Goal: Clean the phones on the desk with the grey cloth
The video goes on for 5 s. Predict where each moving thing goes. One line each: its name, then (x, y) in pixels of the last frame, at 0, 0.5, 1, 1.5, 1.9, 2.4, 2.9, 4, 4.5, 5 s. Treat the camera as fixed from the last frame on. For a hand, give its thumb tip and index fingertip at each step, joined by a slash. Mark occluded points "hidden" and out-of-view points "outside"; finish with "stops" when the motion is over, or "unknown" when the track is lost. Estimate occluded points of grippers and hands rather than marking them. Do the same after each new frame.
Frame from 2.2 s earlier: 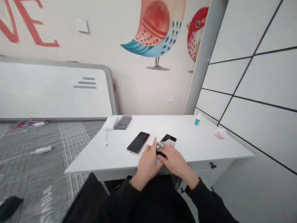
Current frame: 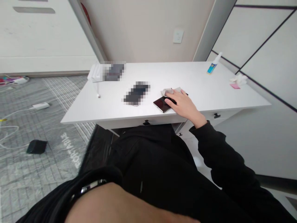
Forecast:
grey cloth: (172, 92) (172, 91) (171, 92) (180, 93) (180, 92) (169, 94) (167, 98) stops
right hand: (166, 99)/(164, 94) (166, 99)/(164, 94) (168, 98)/(165, 92) (170, 103)/(170, 94) (171, 101)/(170, 94) (163, 99)/(162, 96) (163, 105)/(161, 99) (158, 112)/(157, 100) stops

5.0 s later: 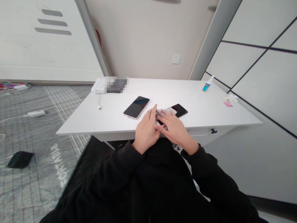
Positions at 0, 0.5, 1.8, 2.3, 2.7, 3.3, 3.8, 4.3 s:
grey cloth: (166, 113) (167, 111) (173, 114) (171, 116) (165, 113) (164, 116) (163, 116) (164, 113)
left hand: (163, 124)/(158, 105) (163, 124)/(158, 105) (160, 125)/(154, 106) stops
right hand: (156, 127)/(155, 115) (158, 125)/(158, 112) (168, 128)/(165, 116) (167, 130)/(163, 118) (157, 132)/(156, 115) (157, 134)/(155, 119) (156, 134)/(154, 117) (154, 129)/(154, 114)

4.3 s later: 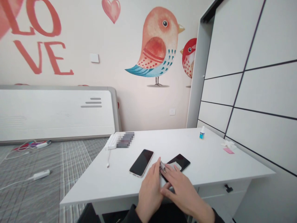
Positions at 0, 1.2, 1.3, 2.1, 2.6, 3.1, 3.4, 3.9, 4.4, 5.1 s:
black smartphone: (175, 167) (175, 167) (175, 167) (175, 167) (175, 167) (175, 162) (174, 167) (174, 167) (175, 167) (178, 172)
grey cloth: (169, 168) (171, 171) (181, 163) (172, 172) (177, 169) (165, 162) (177, 154) (176, 156) (181, 153) (173, 173)
left hand: (165, 182)/(160, 160) (168, 181)/(161, 157) (169, 182)/(161, 157) (170, 181)/(162, 158) (170, 181)/(162, 167) (166, 181)/(164, 177) (167, 180)/(165, 180) (169, 180)/(167, 180) (170, 179)/(169, 178) (169, 181)/(169, 174)
right hand: (162, 190)/(160, 169) (169, 191)/(165, 171) (178, 179)/(173, 165) (169, 192)/(166, 169) (174, 188)/(171, 169) (165, 187)/(164, 161) (175, 174)/(174, 154) (174, 174)/(172, 156) (179, 169)/(174, 155) (172, 180)/(168, 173)

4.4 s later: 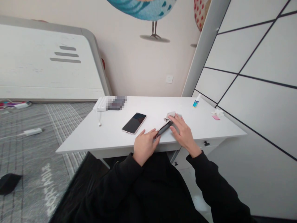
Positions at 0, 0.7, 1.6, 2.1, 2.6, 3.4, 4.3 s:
grey cloth: (173, 116) (163, 131) (165, 118) (164, 117) (167, 116) (154, 127) (157, 124)
right hand: (168, 129)/(166, 117) (161, 137)/(158, 132) (159, 134)/(162, 116) (160, 129)/(162, 116) (163, 129)/(165, 115) (154, 144)/(156, 122) (156, 146)/(159, 122)

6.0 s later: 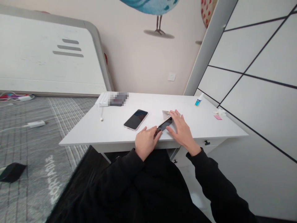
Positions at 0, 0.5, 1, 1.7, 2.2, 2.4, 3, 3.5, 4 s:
grey cloth: (167, 115) (162, 119) (155, 124) (164, 117) (159, 120) (164, 118) (167, 115) (166, 116) (159, 120)
right hand: (165, 129)/(167, 113) (161, 134)/(164, 115) (159, 138)/(159, 120) (163, 131)/(163, 115) (165, 133)/(160, 118) (169, 129)/(164, 115) (171, 129)/(167, 113) (171, 131)/(167, 114) (168, 135)/(162, 118)

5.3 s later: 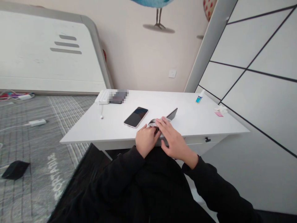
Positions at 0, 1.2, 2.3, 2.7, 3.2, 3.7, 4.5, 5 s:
black smartphone: (167, 120) (168, 119) (165, 113) (164, 116) (164, 114) (163, 114) (164, 113) (164, 108)
grey cloth: (156, 122) (157, 120) (156, 108) (163, 109) (162, 107) (165, 104) (168, 104) (168, 99)
left hand: (160, 130)/(156, 133) (160, 130)/(157, 132) (164, 120)/(163, 119) (163, 122)/(162, 120) (162, 122)/(160, 122) (163, 121)/(160, 120) (163, 125)/(160, 125) (162, 124)/(160, 125)
right hand: (168, 136)/(160, 118) (168, 137)/(161, 118) (171, 110)/(172, 105) (168, 111)/(162, 101) (160, 110)/(162, 99) (156, 108)/(159, 102) (159, 103)/(163, 101) (159, 102)/(161, 95)

